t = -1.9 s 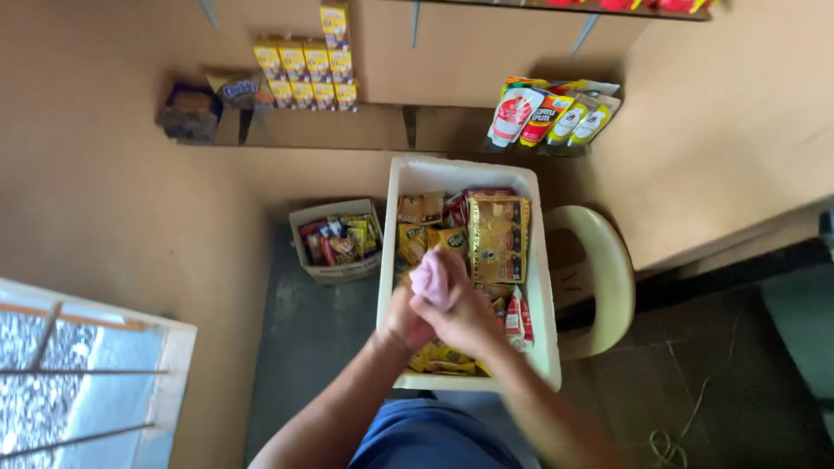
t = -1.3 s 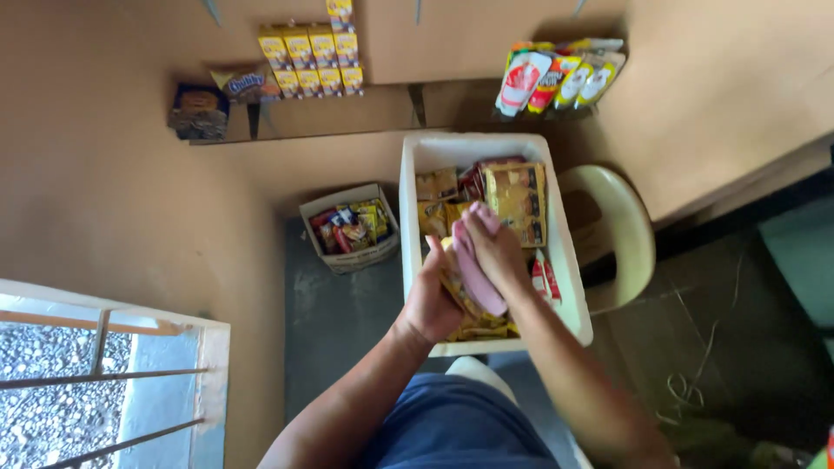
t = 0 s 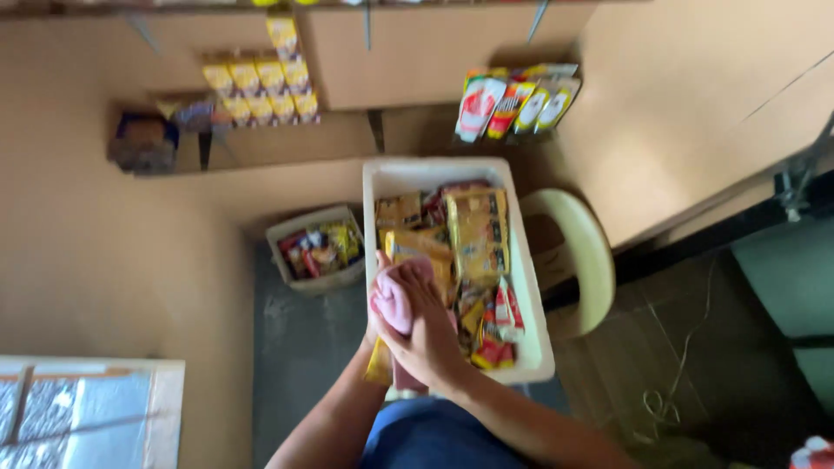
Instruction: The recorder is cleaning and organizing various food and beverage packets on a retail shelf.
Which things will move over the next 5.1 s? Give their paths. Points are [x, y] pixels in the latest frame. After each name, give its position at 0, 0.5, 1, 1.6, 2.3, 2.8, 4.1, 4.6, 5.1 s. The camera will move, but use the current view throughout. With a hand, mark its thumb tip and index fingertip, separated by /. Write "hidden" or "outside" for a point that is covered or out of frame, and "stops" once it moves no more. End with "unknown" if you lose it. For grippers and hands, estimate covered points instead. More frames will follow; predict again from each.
pink cloth: [395, 297] [470, 231] [457, 229] [407, 254] [468, 239] [474, 206] [504, 239] [506, 223] [474, 237]
strip of yellow Energen sachets: [414, 289] [427, 289] [406, 249] [428, 226] [415, 231] [445, 265] [438, 248] [438, 217] [419, 266]
left hand: [389, 255]/[427, 243] [400, 253]/[434, 244] [375, 219]/[423, 209] [370, 215]/[436, 203] [409, 215]/[420, 212] [452, 291]/[472, 251] [431, 245]/[421, 206] [423, 252]/[420, 230] [370, 197]/[418, 201]
right hand: [374, 305]/[392, 273] [448, 218]/[448, 204] [428, 246]/[443, 204] [389, 266]/[398, 221] [453, 209]/[456, 191] [462, 161]/[454, 150] [472, 230]/[474, 202] [479, 201]/[484, 159] [461, 253]/[441, 235]

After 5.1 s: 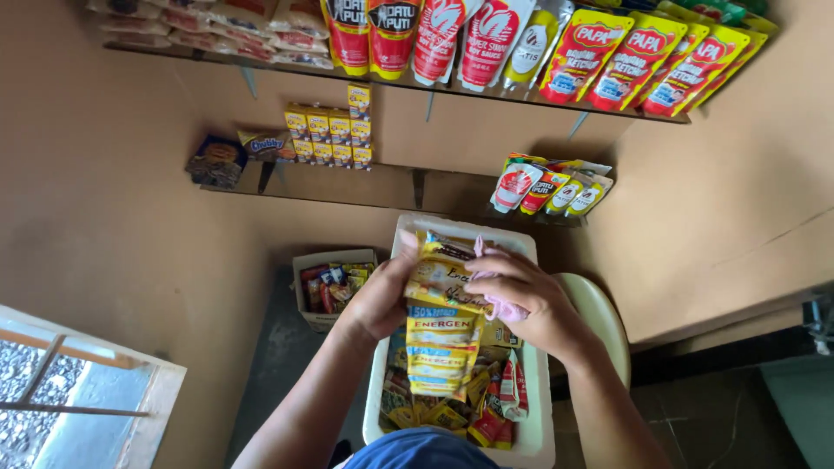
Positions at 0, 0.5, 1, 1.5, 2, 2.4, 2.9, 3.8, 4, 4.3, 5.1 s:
pink cloth: [500, 293] [525, 311] [535, 304] [518, 324] [502, 329] [501, 309] [498, 310] [498, 322] [493, 316] [465, 325] [490, 332]
strip of yellow Energen sachets: [444, 310] [475, 277] [469, 294] [459, 302] [446, 310] [447, 289] [448, 281] [444, 281] [437, 273] [421, 274] [438, 278]
left hand: [413, 238]/[454, 251] [458, 266]/[468, 250] [440, 325]/[447, 307] [427, 284]/[442, 268] [420, 273]/[436, 264] [456, 287]/[448, 251] [385, 254]/[409, 252] [448, 295]/[396, 212] [436, 301]/[376, 220] [417, 301]/[391, 239] [405, 273]/[425, 255]
right hand: [485, 306]/[471, 285] [499, 287]/[515, 226] [516, 262]/[519, 233] [489, 294]/[485, 263] [476, 301]/[479, 267] [467, 287]/[480, 249] [470, 281]/[476, 265] [477, 295]/[478, 241] [456, 302]/[473, 234] [436, 297]/[460, 248] [462, 295]/[467, 263]

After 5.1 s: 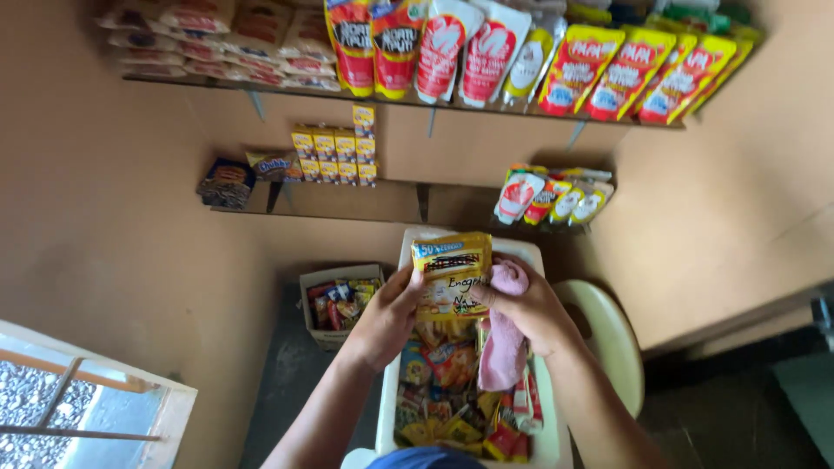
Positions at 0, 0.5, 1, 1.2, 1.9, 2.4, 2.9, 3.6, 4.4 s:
pink cloth: [504, 326] [520, 271] outside outside outside outside outside outside [497, 287]
strip of yellow Energen sachets: [451, 276] [463, 211] outside outside outside outside outside outside hidden
left hand: [418, 273]/[435, 256] [427, 205]/[437, 199] outside outside outside outside outside outside [476, 277]/[475, 269]
right hand: [474, 291]/[476, 261] [496, 220]/[500, 216] outside outside outside outside outside outside [479, 280]/[489, 249]

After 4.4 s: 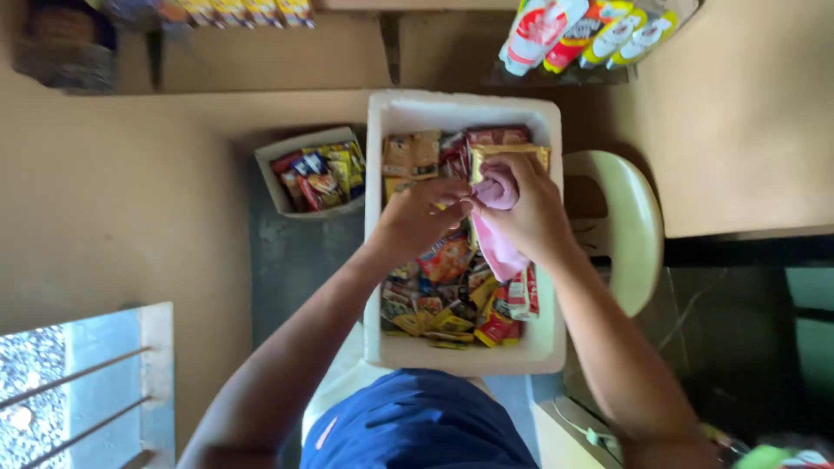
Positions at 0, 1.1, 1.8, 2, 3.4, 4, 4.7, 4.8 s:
pink cloth: [496, 221] [501, 254] [551, 243] [560, 240] [500, 302] [441, 305] [550, 232] [516, 248]
strip of gold twin-pack coffee sachets: [513, 167] [446, 219] [457, 203] [467, 209] [430, 174] [422, 178] [414, 212] [408, 213]
left hand: [468, 206]/[467, 189] [486, 257]/[486, 243] [464, 265]/[425, 220] [445, 261]/[397, 219] [428, 194]/[473, 184] [384, 260]/[414, 245] [448, 263]/[457, 248] [452, 263]/[458, 249]
right hand: [472, 209]/[487, 167] [492, 251]/[503, 220] [549, 223]/[539, 206] [550, 220]/[567, 173] [457, 338]/[506, 275] [428, 304]/[459, 250] [550, 205]/[566, 179] [507, 250]/[510, 237]

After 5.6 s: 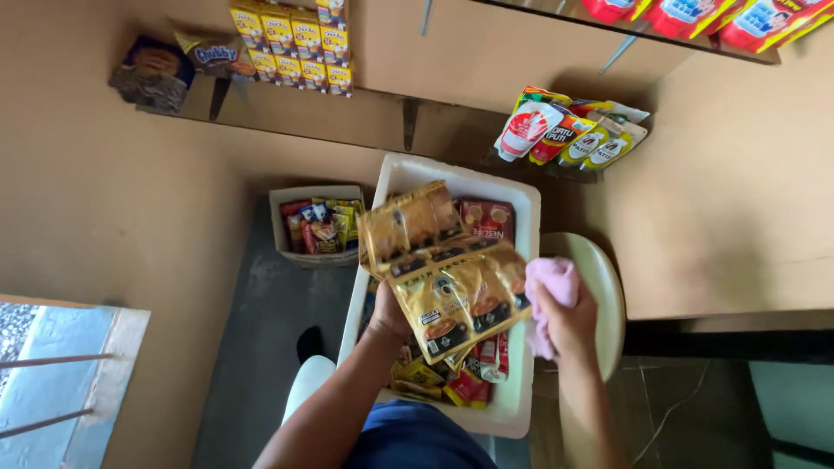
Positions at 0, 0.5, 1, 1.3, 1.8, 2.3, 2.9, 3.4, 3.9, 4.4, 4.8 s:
pink cloth: [549, 297] [526, 277] [455, 265] [434, 297] [429, 300] [414, 307] [508, 249] [511, 249] [530, 241] [458, 257] [523, 248]
strip of gold twin-pack coffee sachets: [443, 276] [437, 262] [429, 258] [437, 251] [427, 245] [425, 248] [436, 289] [452, 245] [469, 276] [433, 270] [446, 271]
left hand: [410, 256]/[437, 251] [425, 240]/[448, 230] [431, 275]/[455, 270] [457, 269]/[481, 270] [456, 266]/[482, 265] [439, 272]/[468, 269] [418, 278]/[440, 264] [412, 225]/[452, 221] [452, 308]/[470, 251] [400, 255]/[435, 257] [441, 260]/[468, 254]
right hand: [537, 282]/[548, 262] [529, 248]/[522, 247] [450, 257]/[472, 226] [432, 292]/[454, 255] [430, 290]/[461, 260] [470, 245]/[485, 227] [495, 240]/[500, 220] [511, 238]/[513, 220] [529, 225]/[519, 219] [437, 268]/[456, 240] [523, 201]/[522, 204]

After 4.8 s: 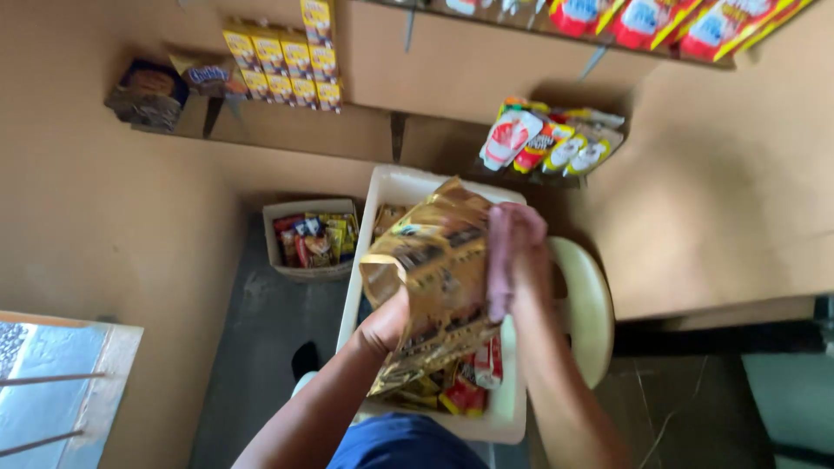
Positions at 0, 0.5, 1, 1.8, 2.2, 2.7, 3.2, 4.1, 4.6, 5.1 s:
pink cloth: [509, 254] [520, 263] [493, 254] [437, 260] [514, 248] [434, 280] [496, 259] [530, 283] [517, 309] [529, 307]
strip of gold twin-pack coffee sachets: [437, 280] [433, 263] [437, 276] [420, 263] [430, 296] [415, 243] [427, 288] [419, 290] [441, 319] [444, 309]
left hand: [431, 270]/[457, 263] [401, 241]/[451, 233] [433, 266]/[470, 269] [425, 251]/[445, 234] [423, 261]/[451, 251] [425, 243]/[459, 236] [400, 286]/[438, 240] [349, 222]/[431, 220] [348, 230]/[383, 243] [421, 297]/[411, 262]
right hand: [506, 209]/[505, 211] [524, 240]/[528, 226] [490, 237]/[523, 208] [412, 284]/[438, 248] [525, 216]/[517, 213] [431, 278]/[447, 253] [510, 215]/[497, 218] [531, 238]/[532, 208] [495, 272]/[496, 250] [509, 262]/[521, 248]

